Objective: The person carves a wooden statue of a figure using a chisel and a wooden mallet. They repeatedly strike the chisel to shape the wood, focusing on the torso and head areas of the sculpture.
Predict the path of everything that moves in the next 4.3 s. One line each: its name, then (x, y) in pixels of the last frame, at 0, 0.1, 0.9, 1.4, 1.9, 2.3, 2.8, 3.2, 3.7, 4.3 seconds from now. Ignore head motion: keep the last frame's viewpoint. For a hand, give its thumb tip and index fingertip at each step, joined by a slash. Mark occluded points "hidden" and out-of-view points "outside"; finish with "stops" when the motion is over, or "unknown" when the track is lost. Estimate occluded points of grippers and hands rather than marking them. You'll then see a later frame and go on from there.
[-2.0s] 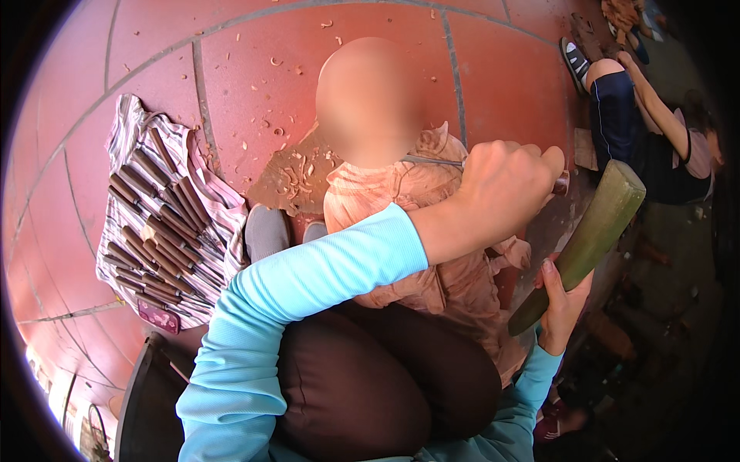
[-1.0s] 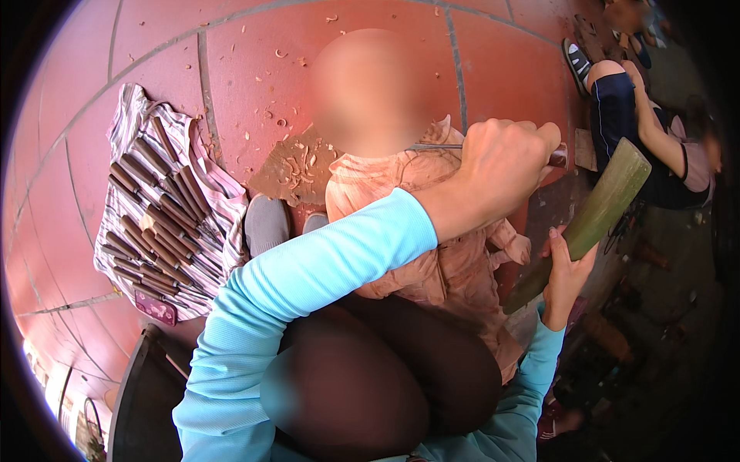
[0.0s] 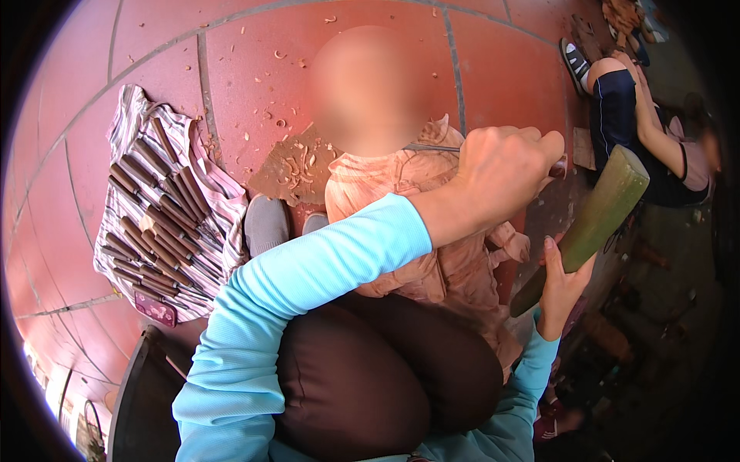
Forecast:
wooden-handled steel chisel: (486, 156) (487, 154) (482, 152) (479, 157) (476, 170) (473, 167) (464, 173) (458, 183) (444, 192) (414, 193)
green club-shaped mallet: (587, 229) (590, 227) (590, 225) (578, 222) (586, 228) (580, 226) (557, 223) (576, 242) (542, 243) (535, 271)
left hand: (541, 171)/(540, 159) (546, 168)/(540, 157) (536, 166)/(528, 156) (530, 167)/(522, 160) (528, 189)/(528, 179) (522, 182)/(518, 175) (507, 190)/(505, 182) (506, 205)/(495, 196) (492, 208)/(476, 208) (465, 251)/(459, 228)
right hand: (550, 239)/(572, 223) (549, 237)/(575, 220) (549, 237)/(583, 212) (547, 237)/(572, 216) (546, 244)/(574, 223) (552, 241)/(587, 219) (546, 242)/(585, 221) (538, 250)/(567, 234) (539, 252)/(557, 243) (547, 259)/(549, 263)

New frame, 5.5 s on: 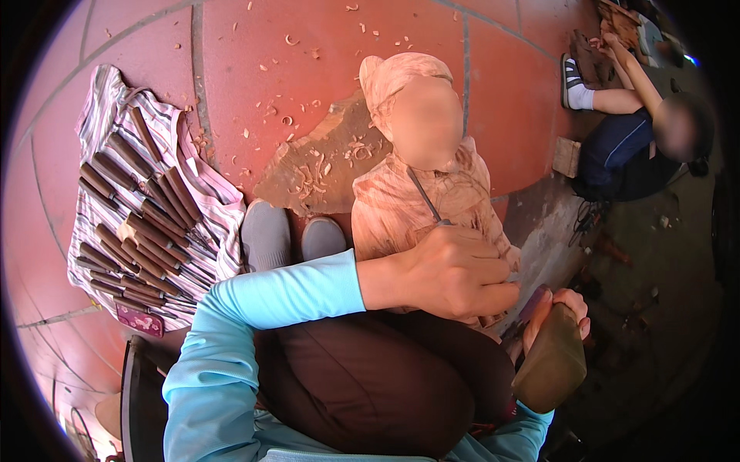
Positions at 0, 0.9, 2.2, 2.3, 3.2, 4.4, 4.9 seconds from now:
wooden-handled steel chisel: (453, 237) (439, 234) (417, 240) (406, 238) (396, 232) (399, 197) (485, 210)
green club-shaped mallet: (553, 356) (560, 376) (537, 359) (552, 384) (527, 385) (507, 290) (618, 300)
left hand: (483, 300)/(489, 288) (479, 292)/(478, 283) (464, 272)/(428, 278) (460, 274)/(415, 279) (437, 261)/(402, 271) (456, 244)/(433, 244) (534, 256)/(541, 230)
right hand: (549, 298)/(565, 291) (560, 298)/(581, 319) (565, 299)/(580, 303) (564, 297)/(580, 303) (562, 291)/(557, 318) (539, 289)/(545, 274) (569, 280)/(570, 287)

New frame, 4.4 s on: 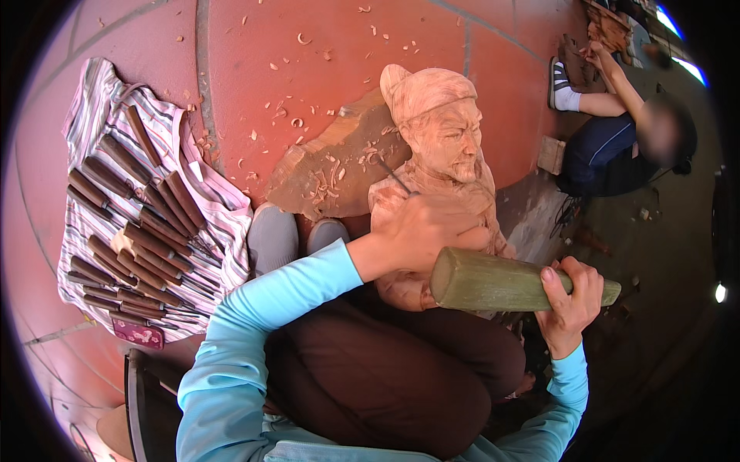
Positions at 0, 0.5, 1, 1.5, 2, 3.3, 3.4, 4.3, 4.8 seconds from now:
wooden-handled steel chisel: (421, 204) (497, 216) (494, 216) (489, 209) (488, 214) (450, 232) (451, 239) (412, 230) (412, 232)
green club-shaped mallet: (518, 285) (608, 290) (615, 288) (603, 273) (605, 292) (555, 294) (566, 309) (510, 307) (509, 322)
left hand: (472, 247)/(456, 248) (539, 255)/(547, 234) (536, 255)/(540, 234) (529, 243)/(538, 225) (519, 243)/(517, 228) (486, 278)/(486, 264) (486, 290)/(476, 282) (451, 256)/(421, 265) (452, 251)/(420, 261)
right hand: (542, 283)/(554, 272) (564, 274)/(566, 280) (568, 271)/(574, 272) (571, 265)/(576, 258) (565, 263)/(583, 253) (564, 269)/(594, 252) (562, 275)/(594, 262) (549, 283)/(544, 291) (544, 290)/(554, 284)

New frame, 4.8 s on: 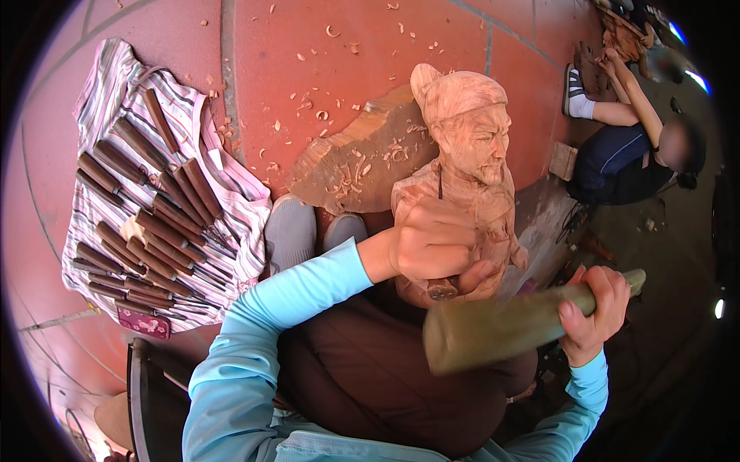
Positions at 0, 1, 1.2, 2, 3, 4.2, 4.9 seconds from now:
wooden-handled steel chisel: (441, 231) (431, 223) (429, 214) (369, 157) (505, 208) hidden (344, 180)
green club-shaped mallet: (527, 322) (511, 348) (524, 295) (512, 330) (629, 280) (484, 251) (521, 188)
left hand: (479, 252)/(447, 260) (461, 250)/(449, 253) (454, 244)/(440, 248) (409, 159)/(400, 177) (527, 225)/(525, 212) (451, 190)/(452, 172) (382, 148)/(371, 143)
right hand: (560, 293)/(572, 286) (550, 298)/(537, 326) (540, 293)/(532, 295) (537, 296)/(549, 293) (585, 261)/(620, 240) (574, 240)/(578, 195) (572, 236)/(590, 179)

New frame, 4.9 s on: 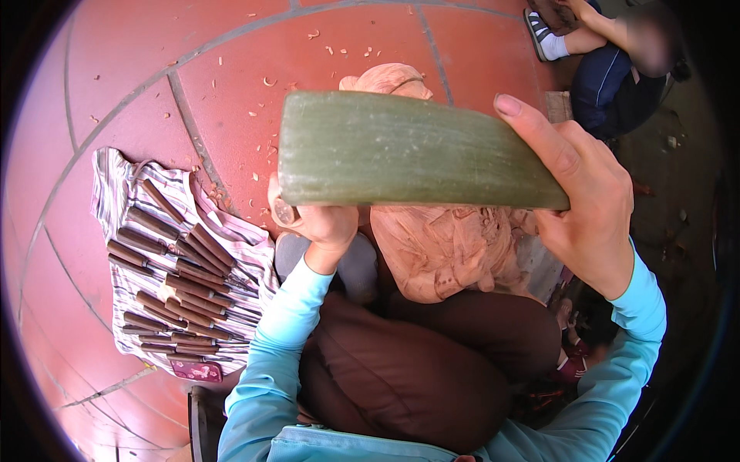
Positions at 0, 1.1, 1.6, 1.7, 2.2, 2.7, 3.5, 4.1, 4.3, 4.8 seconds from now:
wooden-handled steel chisel: (291, 209) hidden hidden hidden hidden hidden hidden hidden hidden (391, 228)
green club-shaped mallet: (439, 156) (473, 203) (412, 215) (417, 210) (462, 208) (470, 217) (425, 223) (456, 259) (447, 280) (503, 310)
left hand: (315, 171)/(304, 171) (366, 208)/(360, 195) (363, 205)/(361, 199) (374, 209)/(370, 202) (359, 211)/(355, 211) (383, 210)/(376, 213) (386, 212)/(377, 221) (416, 218)/(404, 235) (445, 218)/(428, 241) (426, 218)/(408, 238)
right hand: (537, 184)/(501, 111) (477, 196)/(409, 189) (503, 190)/(427, 150) (510, 193)/(438, 146) (454, 192)/(357, 207) (468, 198)/(397, 210) (526, 191)/(454, 150) (520, 228)/(450, 227) (520, 228)/(461, 232) (498, 293)/(493, 285)

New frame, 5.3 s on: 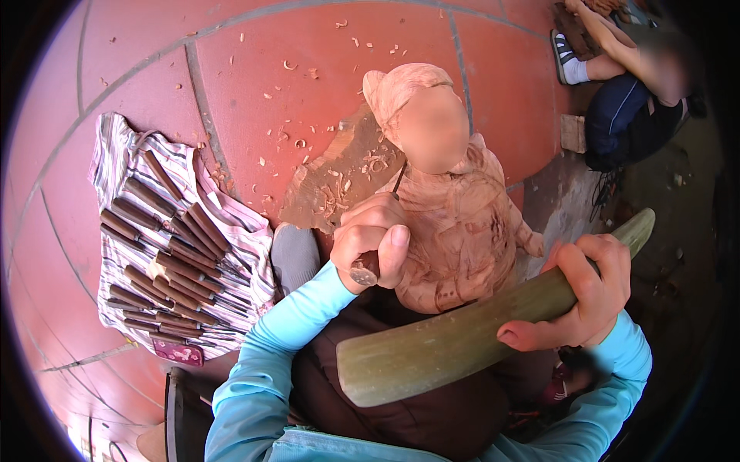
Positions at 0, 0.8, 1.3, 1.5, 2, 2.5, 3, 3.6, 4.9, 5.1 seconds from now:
wooden-handled steel chisel: (383, 222) (367, 196) hidden hidden hidden (418, 216) (398, 219) (405, 213) (449, 195) (450, 203)
green club-shaped mallet: (503, 321) (543, 160) (480, 198) (471, 201) (510, 204) (532, 215) (521, 225) (522, 227) (576, 277) (585, 311)
left hand: (407, 226)/(391, 240) (417, 174)/(383, 201) (414, 173)/(392, 179) (374, 179)/(390, 165) (406, 159)/(390, 174) (430, 230)/(415, 205) (418, 235)/(398, 216) (421, 236)/(405, 202) (505, 245)/(499, 217) (501, 260)/(488, 238)
right hand: (501, 298)/(495, 292) (559, 228)/(587, 159) (550, 236)/(569, 164) (555, 212)/(537, 156) (561, 217)/(537, 164) (529, 256)/(550, 205) (504, 265)/(527, 220) (504, 256)/(520, 215) (607, 256)/(613, 249) (604, 253)/(609, 246)

